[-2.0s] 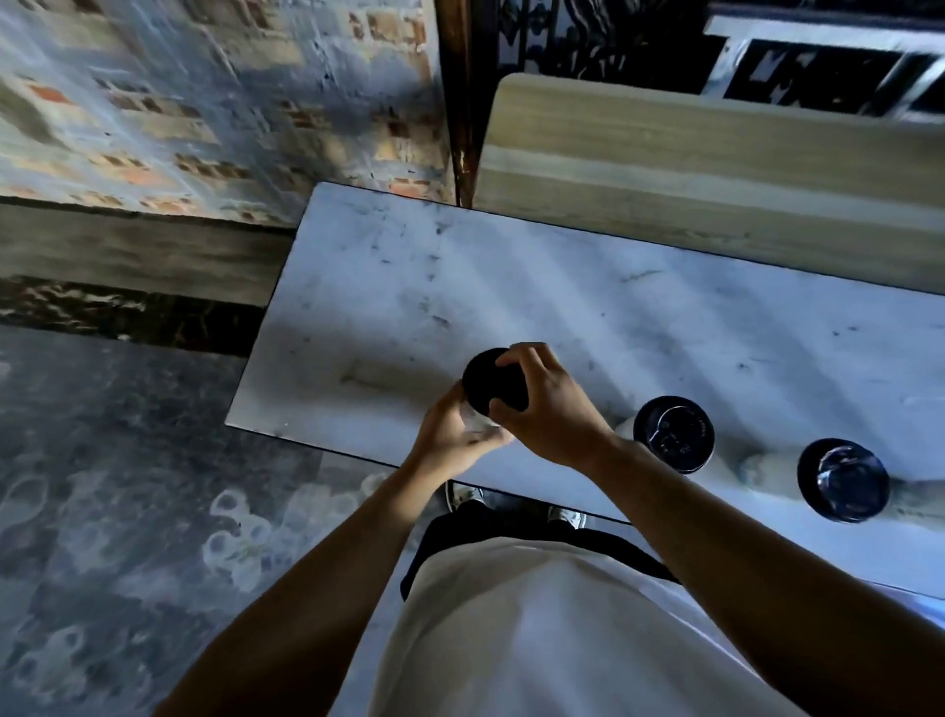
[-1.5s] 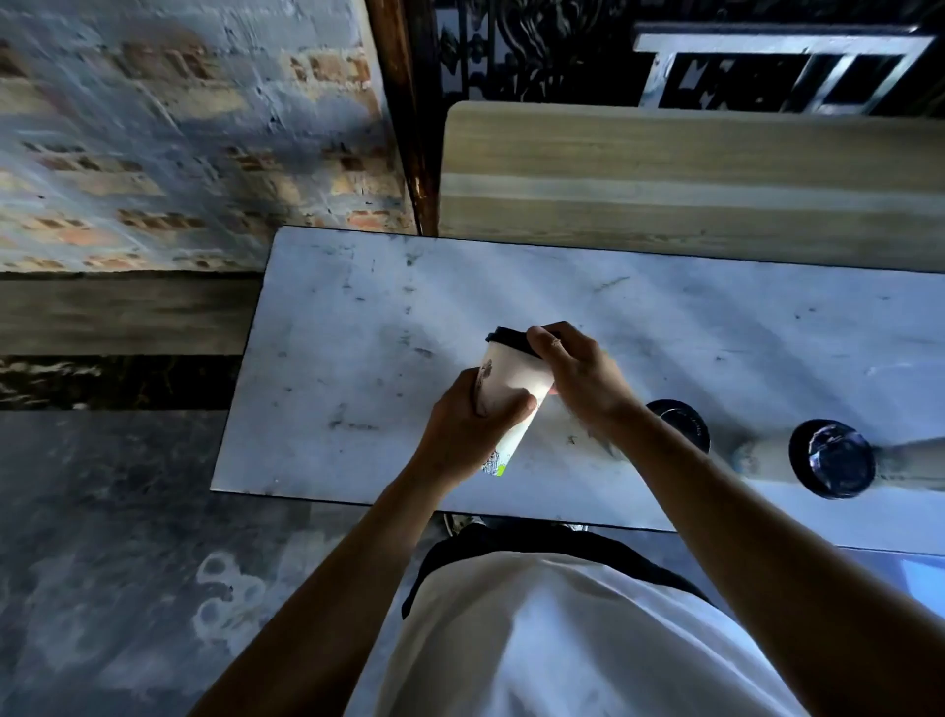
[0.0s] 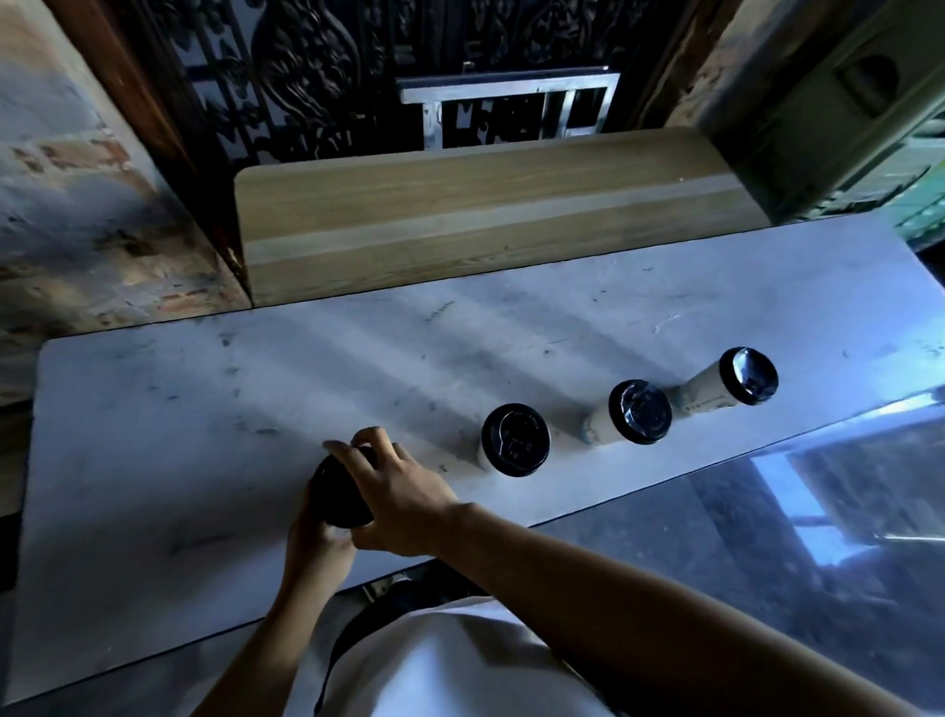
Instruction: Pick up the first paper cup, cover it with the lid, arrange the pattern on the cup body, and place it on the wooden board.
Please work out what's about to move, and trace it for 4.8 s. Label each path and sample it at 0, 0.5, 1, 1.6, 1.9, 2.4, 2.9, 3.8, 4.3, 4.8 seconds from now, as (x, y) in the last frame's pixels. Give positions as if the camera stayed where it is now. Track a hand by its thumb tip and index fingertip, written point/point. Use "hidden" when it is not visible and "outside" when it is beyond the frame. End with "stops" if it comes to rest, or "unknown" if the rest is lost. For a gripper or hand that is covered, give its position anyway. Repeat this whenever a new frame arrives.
white printed paper cup with black lid: (341, 500) (351, 507) (363, 480) (382, 451) (389, 438) (389, 430) (368, 428) (383, 432) (386, 439) (381, 439)
right hand: (356, 537)/(328, 443) (320, 461)/(332, 447) (341, 420)/(317, 426) (346, 383)/(340, 406) (377, 383)/(352, 396) (373, 373)/(347, 385) (406, 385)/(385, 401) (406, 393)/(386, 388) (392, 391)/(376, 388) (413, 397)/(390, 362)

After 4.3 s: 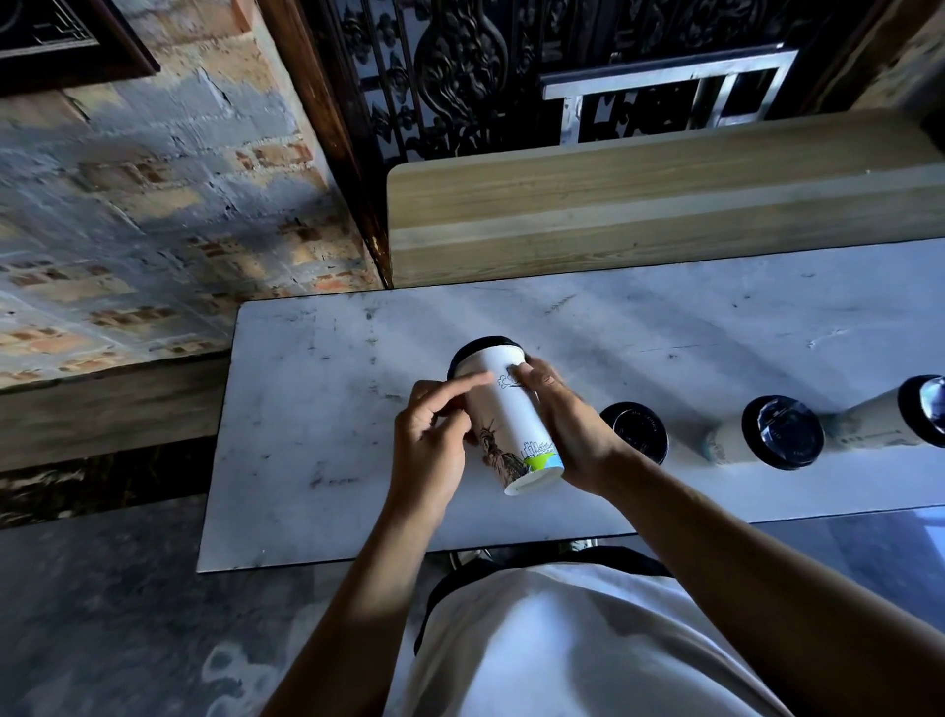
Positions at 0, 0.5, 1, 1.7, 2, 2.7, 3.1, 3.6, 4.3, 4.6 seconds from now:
white printed paper cup with black lid: (505, 414) (500, 414) (498, 408) (488, 403) (483, 392) (478, 398) (495, 392) (490, 390) (447, 365) (438, 296)
left hand: (459, 421)/(492, 375) (463, 389)/(464, 389) (454, 412)/(465, 376) (461, 395)/(456, 385) (437, 403)/(454, 364) (436, 413)/(457, 379) (467, 412)/(464, 376) (449, 424)/(466, 372) (433, 399)/(417, 360) (438, 346)/(412, 302)
right hand: (515, 370)/(499, 367) (533, 380)/(514, 344) (512, 378)/(497, 371) (524, 398)/(499, 359) (516, 394)/(498, 360) (512, 392)/(503, 347) (518, 366)/(508, 338) (524, 392)/(510, 354) (475, 380)/(471, 326) (451, 340)/(456, 288)

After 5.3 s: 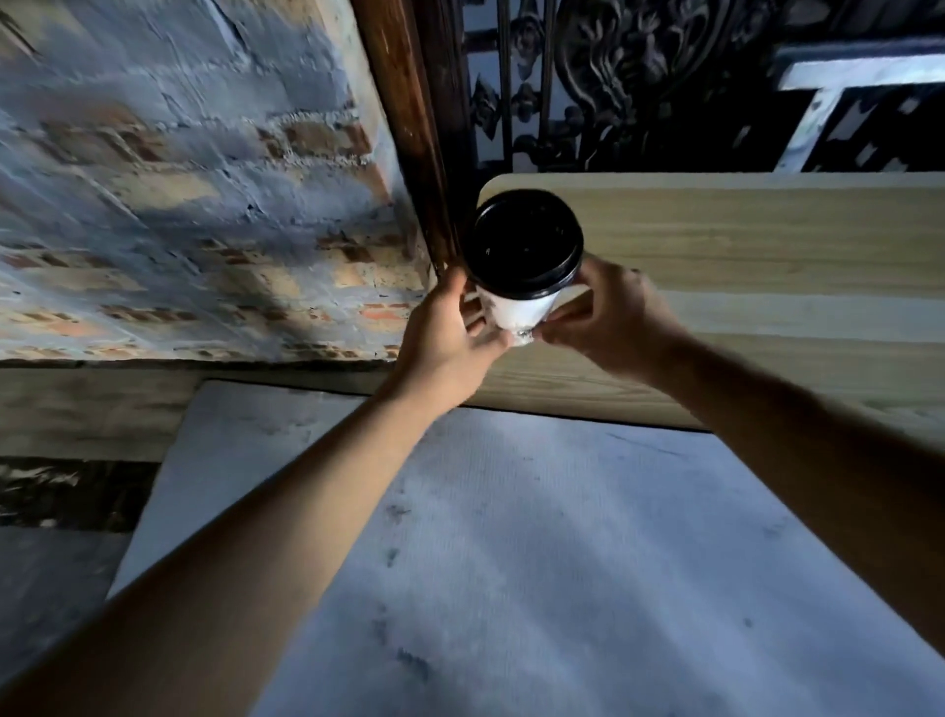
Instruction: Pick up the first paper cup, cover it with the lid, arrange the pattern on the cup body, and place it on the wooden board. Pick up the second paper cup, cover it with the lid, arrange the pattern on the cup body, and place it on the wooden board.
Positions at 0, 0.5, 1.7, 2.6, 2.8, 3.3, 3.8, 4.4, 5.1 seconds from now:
white printed paper cup with black lid: (520, 273) (501, 249) (505, 265) stops
left hand: (509, 341)/(490, 276) (484, 314)/(475, 252) (704, 658)/(685, 539) outside unknown
right hand: (543, 332)/(543, 281) (520, 307)/(520, 257) (822, 612)/(873, 495) outside unknown

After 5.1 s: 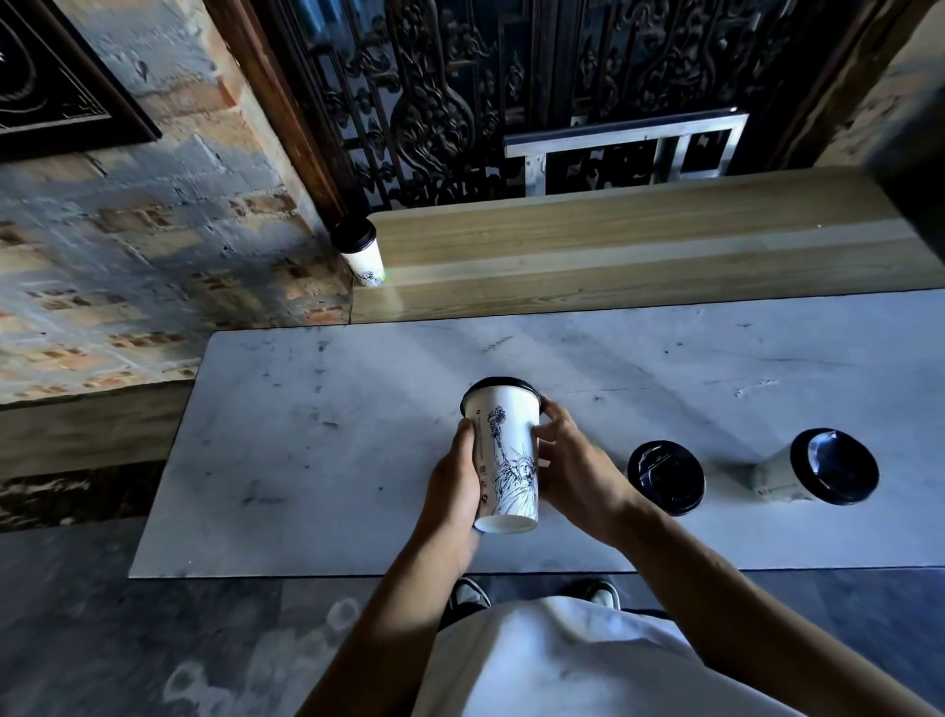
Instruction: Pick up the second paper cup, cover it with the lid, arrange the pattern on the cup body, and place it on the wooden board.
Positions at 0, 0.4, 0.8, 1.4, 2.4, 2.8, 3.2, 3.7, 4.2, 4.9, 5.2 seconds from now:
white printed paper cup with black lid: (503, 452) (510, 462) (514, 453) (517, 446) (514, 444) (516, 438) stops
left hand: (469, 422)/(505, 442) (458, 431)/(477, 417) (464, 442)/(493, 418) (481, 439)/(480, 422) (473, 446)/(480, 425) (474, 443)/(483, 416) (468, 460)/(495, 424) (484, 438)/(480, 433) (481, 443)/(479, 431) (476, 453)/(496, 417) (488, 439)/(481, 421)
right hand: (530, 431)/(511, 401) (525, 435)/(513, 403) (531, 414)/(509, 401) (553, 425)/(538, 387) (548, 441)/(531, 401) (549, 425)/(530, 400) (542, 420)/(526, 403) (554, 423)/(531, 399) (546, 424)/(527, 405) (548, 428)/(527, 422) (550, 435)/(530, 412)

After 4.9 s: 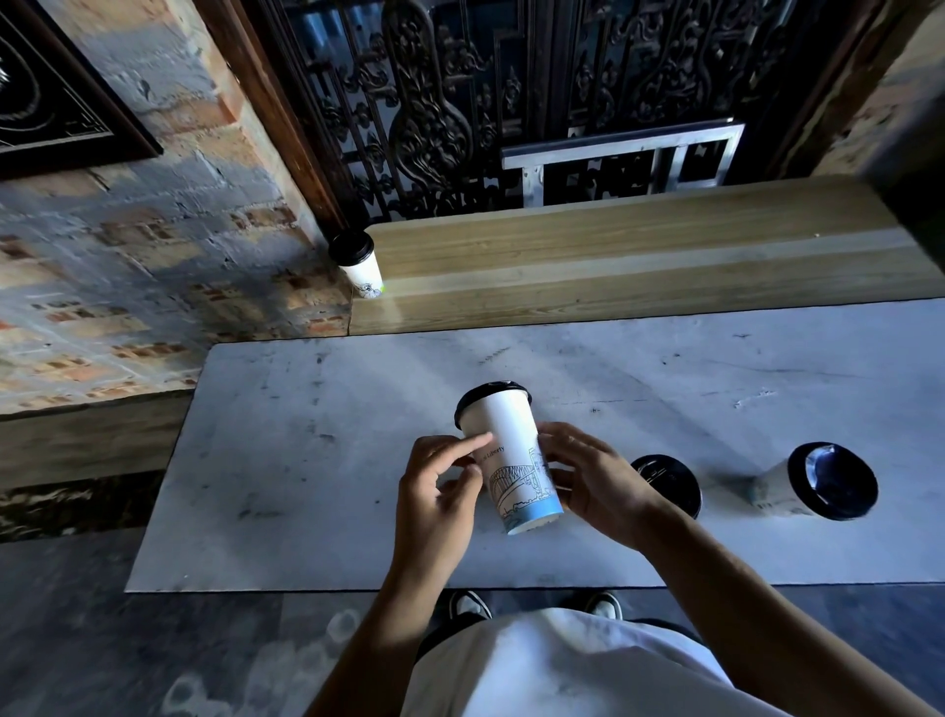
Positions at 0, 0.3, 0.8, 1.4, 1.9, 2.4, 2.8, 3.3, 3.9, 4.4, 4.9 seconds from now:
white printed paper cup with black lid: (509, 455) (504, 451) (500, 449) (506, 455) (500, 448) (506, 441) (496, 436) (451, 329) (453, 256) stops
left hand: (468, 469)/(488, 435) (481, 456)/(473, 438) (475, 461)/(471, 438) (468, 476)/(482, 447) (483, 468)/(473, 449) (474, 472)/(474, 447) (479, 469)/(466, 446) (451, 368)/(435, 343) (452, 292)/(436, 272) stops
right hand: (541, 444)/(520, 438) (543, 451)/(523, 427) (533, 451)/(515, 436) (542, 459)/(515, 441) (531, 456)/(521, 425) (531, 455)/(522, 427) (510, 462)/(500, 431) (467, 372)/(468, 347) (461, 288)/(466, 255) (462, 282)/(468, 251) (470, 288)/(476, 256)

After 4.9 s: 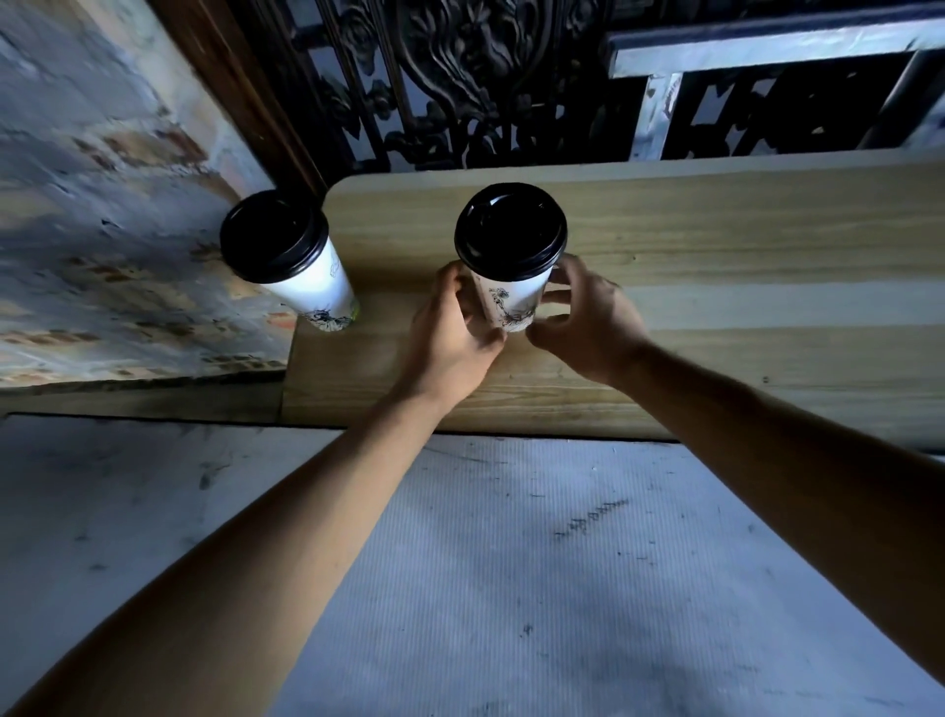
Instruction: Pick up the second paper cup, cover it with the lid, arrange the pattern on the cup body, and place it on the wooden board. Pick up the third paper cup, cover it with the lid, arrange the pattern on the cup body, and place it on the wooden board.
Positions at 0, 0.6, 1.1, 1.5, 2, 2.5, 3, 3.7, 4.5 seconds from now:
left hand: (503, 338)/(464, 279) (586, 520)/(571, 430) outside outside unknown
right hand: (533, 329)/(548, 260) (768, 561)/(775, 445) outside unknown

